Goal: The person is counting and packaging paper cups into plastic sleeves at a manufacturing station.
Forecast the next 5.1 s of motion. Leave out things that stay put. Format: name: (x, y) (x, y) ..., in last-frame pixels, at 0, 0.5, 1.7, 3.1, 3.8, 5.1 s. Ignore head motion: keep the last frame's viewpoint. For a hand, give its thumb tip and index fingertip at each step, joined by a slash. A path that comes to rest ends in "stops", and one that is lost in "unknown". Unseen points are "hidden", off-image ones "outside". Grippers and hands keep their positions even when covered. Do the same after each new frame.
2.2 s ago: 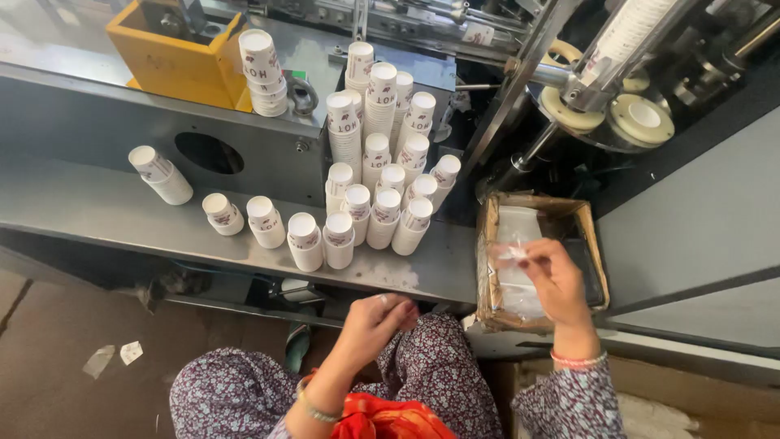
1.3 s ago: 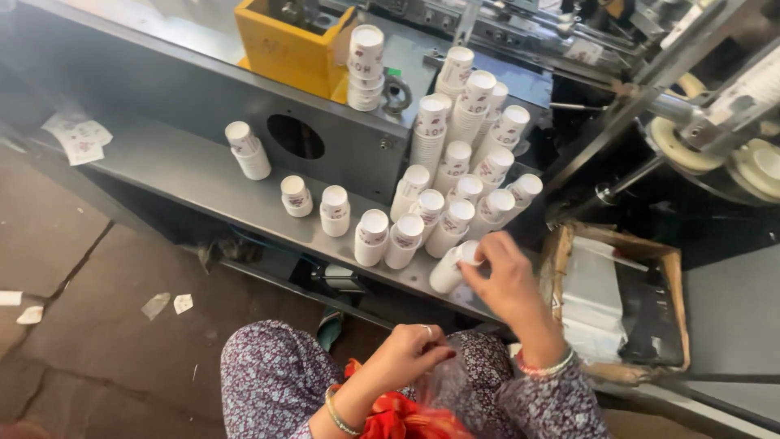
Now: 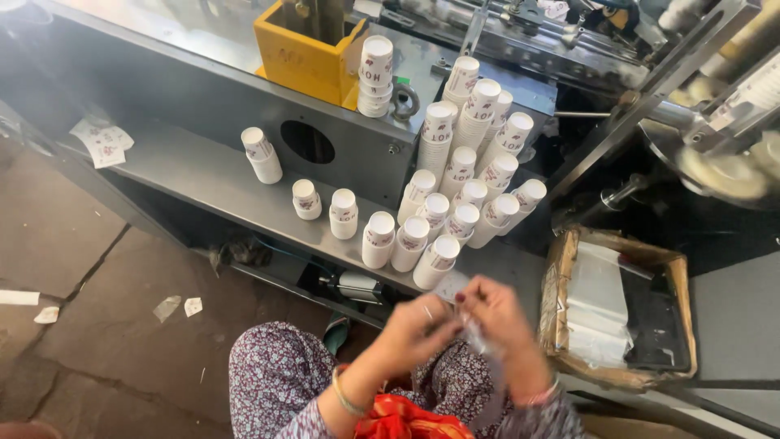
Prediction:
stack of white paper cups: (436, 261) (436, 278) hidden hidden hidden hidden
clear plastic sleeve: (483, 348) (470, 274) hidden hidden hidden hidden
clear plastic sleeve: hidden hidden hidden hidden (562, 314) (505, 313)
left hand: (454, 329)/(448, 325) (413, 281)/(414, 281) (387, 278)/(386, 273) (385, 296)/(384, 279) (462, 306)/(466, 300) (449, 312)/(451, 313)
right hand: (465, 296)/(466, 301) (450, 277)/(446, 265) (603, 385)/(611, 385) (504, 276)/(509, 267) (583, 308)/(581, 304) (478, 285)/(477, 287)

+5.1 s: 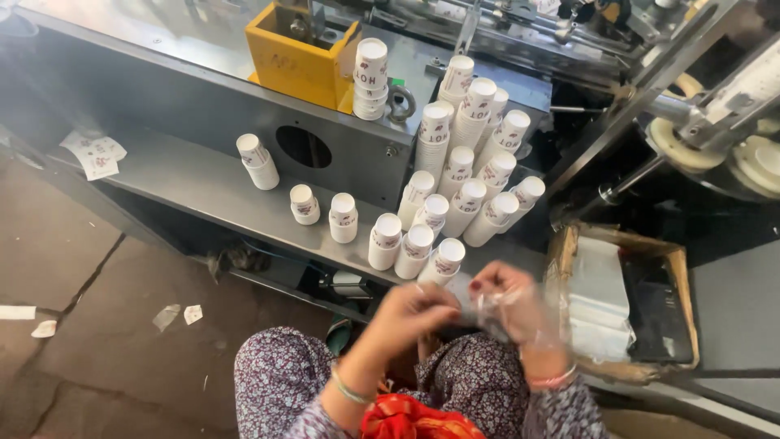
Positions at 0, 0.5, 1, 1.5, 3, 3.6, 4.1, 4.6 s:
stack of white paper cups: (441, 263) (437, 320) (482, 388) hidden hidden hidden hidden hidden
stack of white paper cups: (491, 218) (491, 218) (491, 218) (491, 218) (489, 219) (446, 259) stops
clear plastic sleeve: (506, 311) (446, 335) (471, 367) hidden hidden hidden hidden hidden
left hand: (449, 313)/(452, 313) (418, 305)/(421, 302) (472, 371)/(480, 343) (468, 333)/(470, 336) (463, 339)/(452, 341) (450, 331)/(451, 328) (461, 346)/(449, 351) (439, 325)/(447, 322)
right hand: (478, 284)/(476, 286) (449, 284)/(450, 279) (503, 306)/(507, 301) (608, 422)/(617, 422) (495, 218)/(508, 205) (470, 323)/(467, 303) (509, 380)/(505, 385) (486, 334)/(479, 342)

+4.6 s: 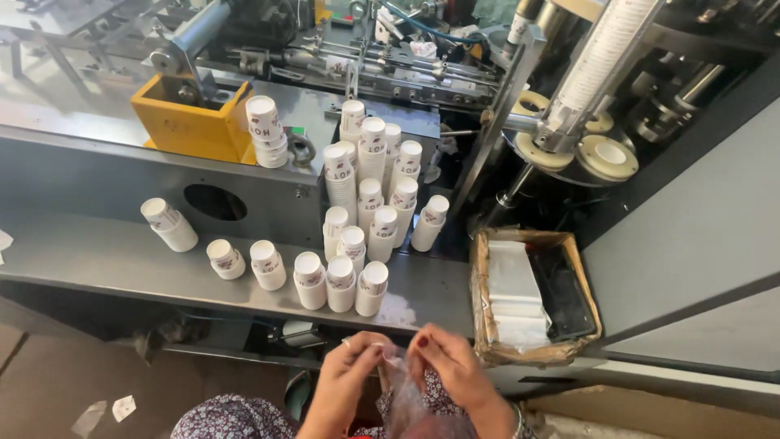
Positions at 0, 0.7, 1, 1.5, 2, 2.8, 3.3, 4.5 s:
stack of white paper cups: (372, 288) (372, 288) (384, 319) (408, 386) hidden hidden hidden hidden
tall stack of white paper cups: hidden hidden hidden hidden hidden outside outside (424, 284)
clear plastic sleeve: (414, 396) (414, 301) (392, 296) (412, 372) hidden hidden hidden hidden
left hand: (378, 352)/(385, 347) (354, 296)/(362, 292) (362, 326)/(366, 324) (409, 356)/(414, 352) (448, 341)/(445, 339) (424, 284)/(418, 286) (418, 279)/(411, 282) (397, 328)/(382, 302)
right hand: (420, 351)/(415, 360) (404, 256)/(404, 256) (389, 301)/(387, 293) (422, 322)/(423, 318) (531, 393)/(535, 385) outside outside (407, 310)/(401, 269)

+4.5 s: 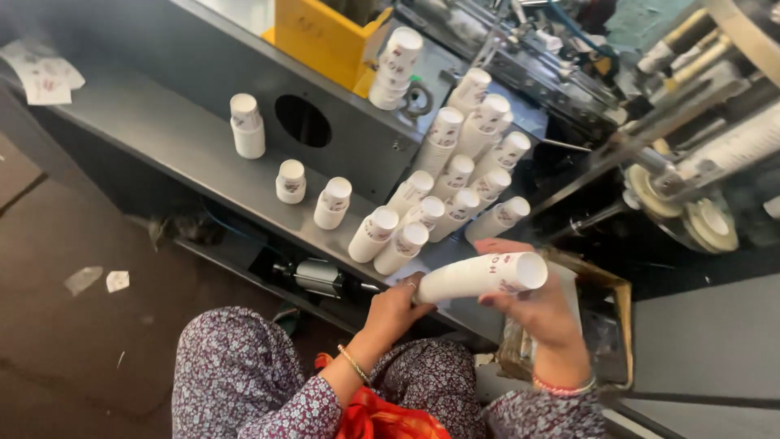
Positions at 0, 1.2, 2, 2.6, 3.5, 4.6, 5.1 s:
tall stack of white paper cups: (481, 276) (503, 258) (462, 287) (517, 277) (470, 234) stops
medium stack of white paper cups: (333, 202) (333, 202) (333, 202) (333, 202) (341, 189) (309, 240) (464, 299)
short stack of white paper cups: (290, 180) (290, 180) (290, 180) (290, 180) (290, 180) (307, 260) hidden
left hand: (433, 308)/(426, 278) (422, 276)/(418, 286) (434, 295)/(423, 308) (446, 295)/(436, 308) (349, 197)/(332, 172) (322, 267)/(308, 243) (442, 318)/(438, 296)
right hand: (483, 299)/(489, 256) (446, 270)/(455, 237) (450, 311)/(455, 282) (494, 284)/(515, 254) (426, 346)/(424, 314) (436, 285)/(434, 274) (446, 319)/(455, 290)

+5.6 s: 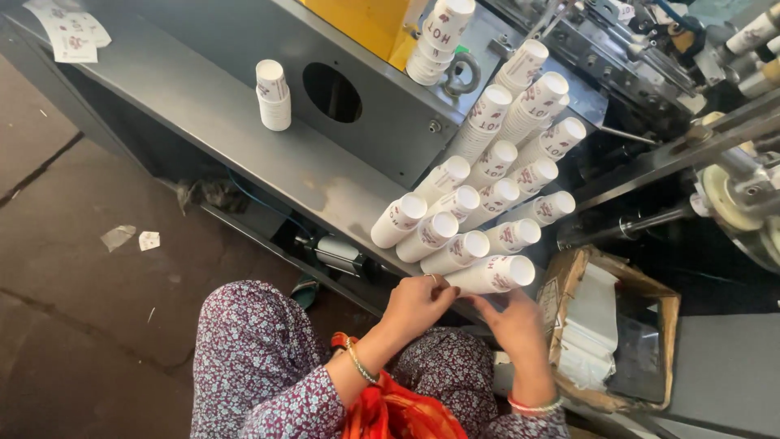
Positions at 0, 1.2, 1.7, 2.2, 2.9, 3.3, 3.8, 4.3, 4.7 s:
medium stack of white paper cups: (491, 274) (500, 272) (500, 272) (500, 272) (500, 272) (500, 272) (500, 272) (457, 359) (498, 405)
clear plastic sleeve: hidden hidden (576, 297) (618, 340) (571, 431) (536, 427) (552, 292) (451, 346) (496, 382)
right hand: (471, 298)/(496, 279) (562, 268)/(576, 257) (579, 296)/(585, 295) (643, 355)/(640, 350) (518, 362)/(523, 354) (507, 359)/(510, 359) (534, 275)/(540, 268) (475, 311)/(477, 306) (545, 340)/(555, 338)

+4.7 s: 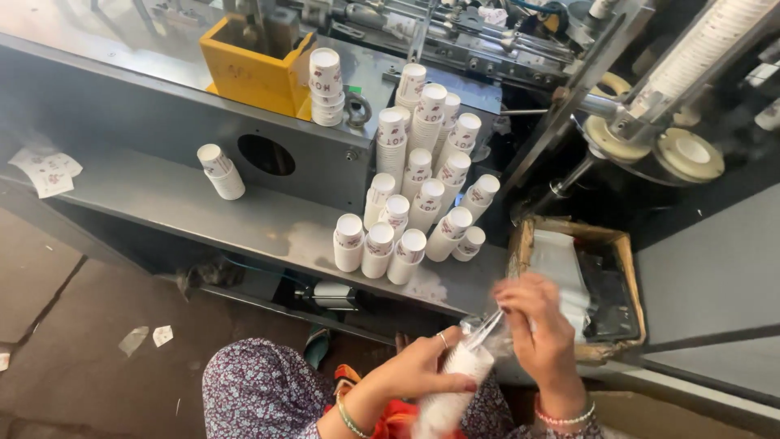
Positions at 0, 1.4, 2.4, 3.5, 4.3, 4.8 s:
tall stack of white paper cups: (448, 233) (448, 233) (424, 276) (431, 269) (435, 374) (449, 401)
clear plastic sleeve: hidden (513, 314) (442, 375) (514, 313) (431, 361) (452, 393)
left hand: (470, 383)/(465, 356) (465, 321)/(464, 316) (433, 357)/(441, 348) (432, 309)/(436, 307) (424, 300)/(427, 296) (462, 371)/(457, 363)
right hand: (487, 319)/(491, 315) (537, 318)/(526, 312) (447, 287)/(454, 272) (454, 275)/(455, 279) (434, 320)/(435, 318) (479, 387)/(485, 380)

